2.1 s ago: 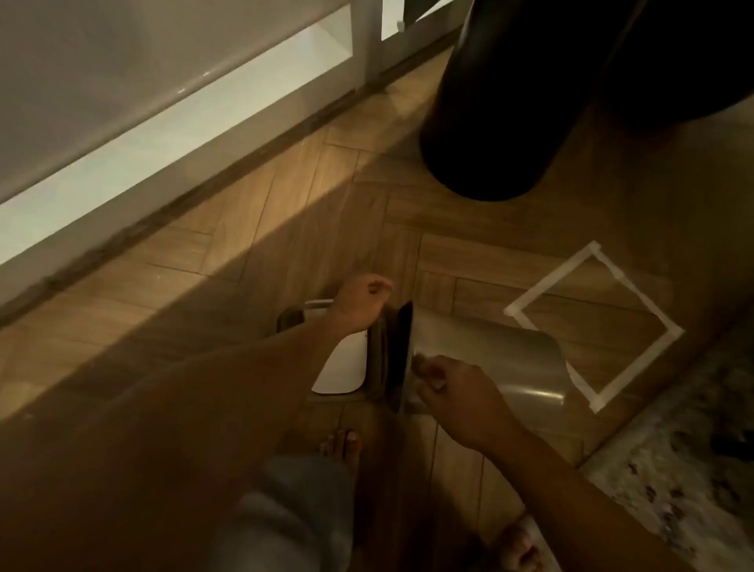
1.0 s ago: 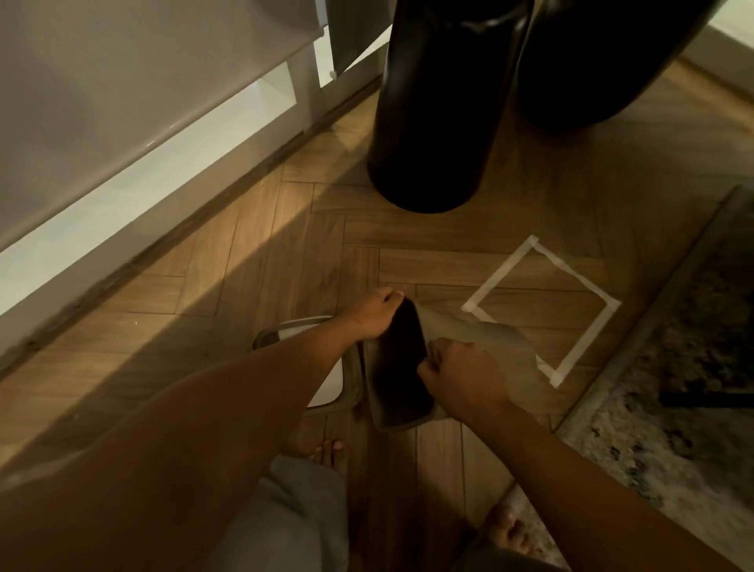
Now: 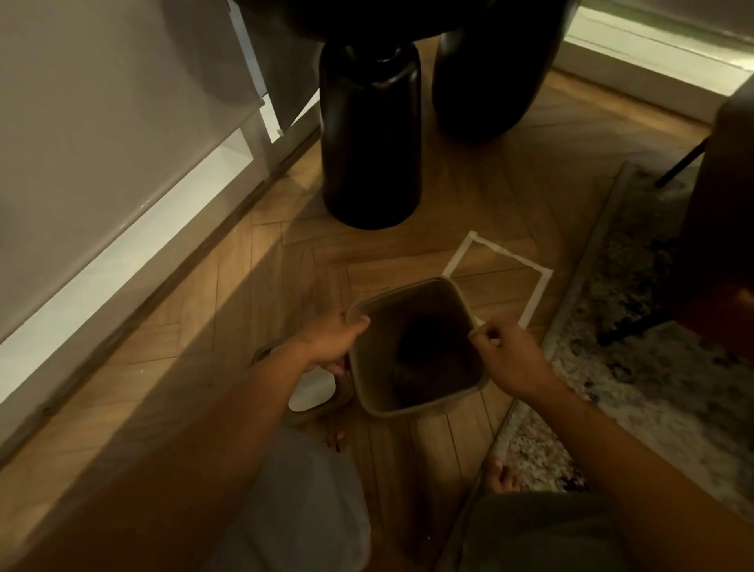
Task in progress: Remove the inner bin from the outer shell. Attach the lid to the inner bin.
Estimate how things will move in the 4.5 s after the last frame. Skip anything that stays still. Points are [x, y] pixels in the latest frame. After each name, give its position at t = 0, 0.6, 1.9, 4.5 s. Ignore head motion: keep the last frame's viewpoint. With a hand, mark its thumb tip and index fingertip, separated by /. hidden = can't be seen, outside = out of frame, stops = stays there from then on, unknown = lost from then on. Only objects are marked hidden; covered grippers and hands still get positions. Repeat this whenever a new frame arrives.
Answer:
beige plastic bin body: [417, 347] [456, 335] [486, 369] [479, 374]
beige lid with white swing flap: [306, 384] [306, 384] [306, 384] [287, 341]
left hand: [367, 316]/[363, 323] [423, 321]/[416, 305] [436, 388]/[440, 311] [244, 328]/[252, 330]
right hand: [473, 329]/[474, 341] [492, 359]/[497, 339] [495, 421]/[523, 363] [322, 336]/[320, 331]

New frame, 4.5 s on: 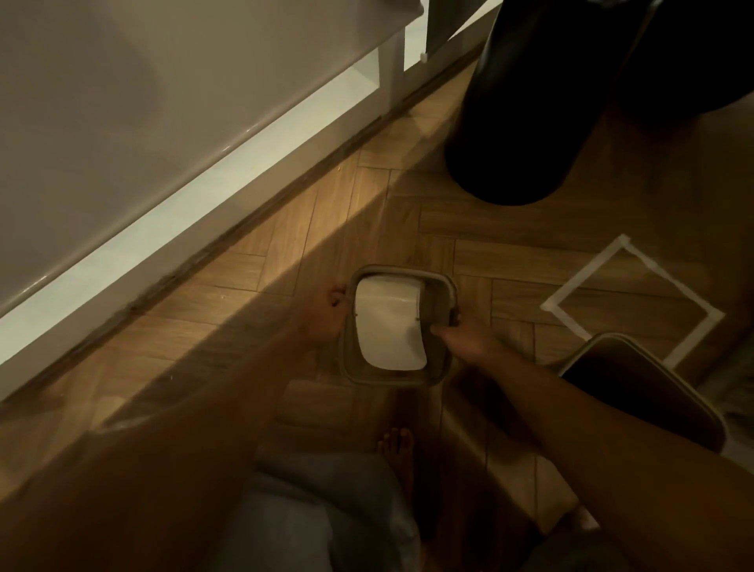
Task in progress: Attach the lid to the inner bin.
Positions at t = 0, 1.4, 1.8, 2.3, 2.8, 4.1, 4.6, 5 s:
beige lid with white swing flap: [395, 324] [727, 360] outside outside outside [675, 440] [666, 437] [695, 452]
left hand: [348, 293]/[357, 299] [644, 284]/[642, 251] [708, 277]/[662, 234] [667, 280]/[592, 255] [666, 280]/[631, 283] [623, 391]/[603, 345] [619, 388]/[602, 343] [660, 356]/[638, 316]
right hand: [431, 327]/[428, 319] [738, 368]/[706, 342] outside outside outside [693, 508]/[717, 551] [691, 507]/[685, 498] outside

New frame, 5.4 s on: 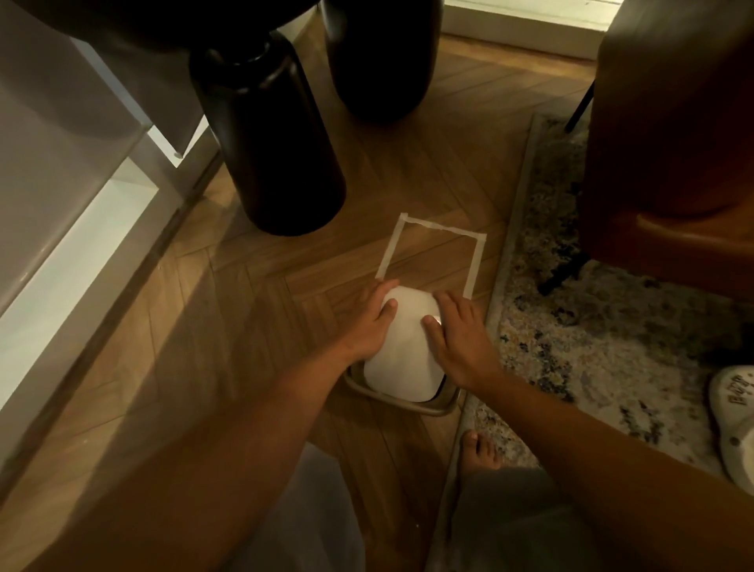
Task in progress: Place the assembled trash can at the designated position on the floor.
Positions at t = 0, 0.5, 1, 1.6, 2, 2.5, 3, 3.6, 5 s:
beige plastic bin body: [401, 409] [401, 409] [401, 409] [400, 405] [397, 388] [410, 366] [410, 366] [417, 341] [408, 238]
beige lid with white swing flap: [405, 346] [403, 344] [408, 345] [411, 341] [411, 327] [421, 304] [420, 308] [430, 287] [413, 181]
left hand: [394, 298]/[398, 280] [390, 298]/[388, 276] [390, 314]/[370, 280] [385, 397]/[360, 312] [380, 378]/[361, 296] [397, 357]/[374, 282] [393, 359]/[373, 296] [402, 335]/[385, 277] [393, 223]/[374, 182]
right hand: [429, 316]/[437, 293] [429, 315]/[436, 294] [428, 328]/[454, 298] [412, 414]/[463, 342] [411, 397]/[454, 326] [422, 373]/[463, 310] [425, 371]/[463, 307] [433, 347]/[480, 285] [425, 229]/[451, 188]

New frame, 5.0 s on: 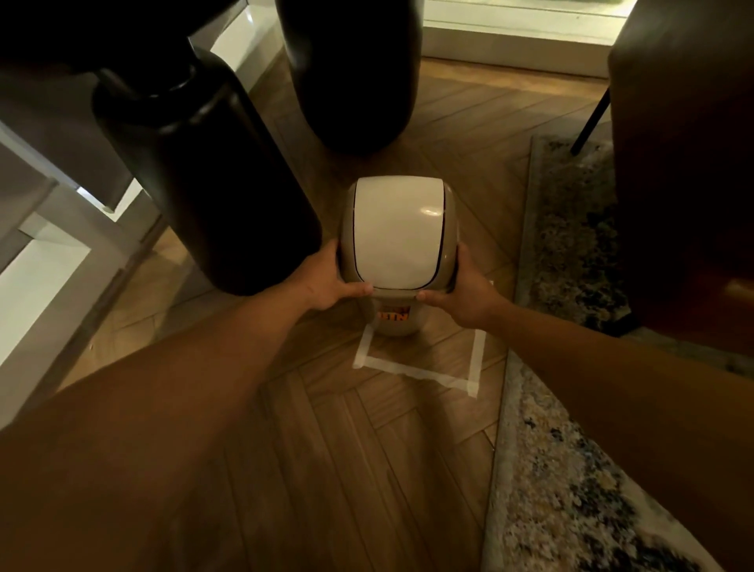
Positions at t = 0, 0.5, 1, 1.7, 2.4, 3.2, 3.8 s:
beige plastic bin body: [396, 314] [428, 335] [433, 337] [436, 322] stops
beige lid with white swing flap: [398, 233] [437, 254] [442, 254] [449, 239] stops
left hand: [374, 291]/[347, 235] [407, 308]/[387, 247] [409, 316]/[385, 225] [411, 297]/[393, 205] [411, 291]/[390, 243] [413, 286]/[394, 238] [404, 295]/[384, 246]
right hand: [418, 297]/[448, 239] [455, 319]/[489, 262] [463, 335]/[495, 242] [468, 306]/[508, 234] [475, 302]/[497, 260] [476, 300]/[497, 259] [480, 305]/[501, 260]

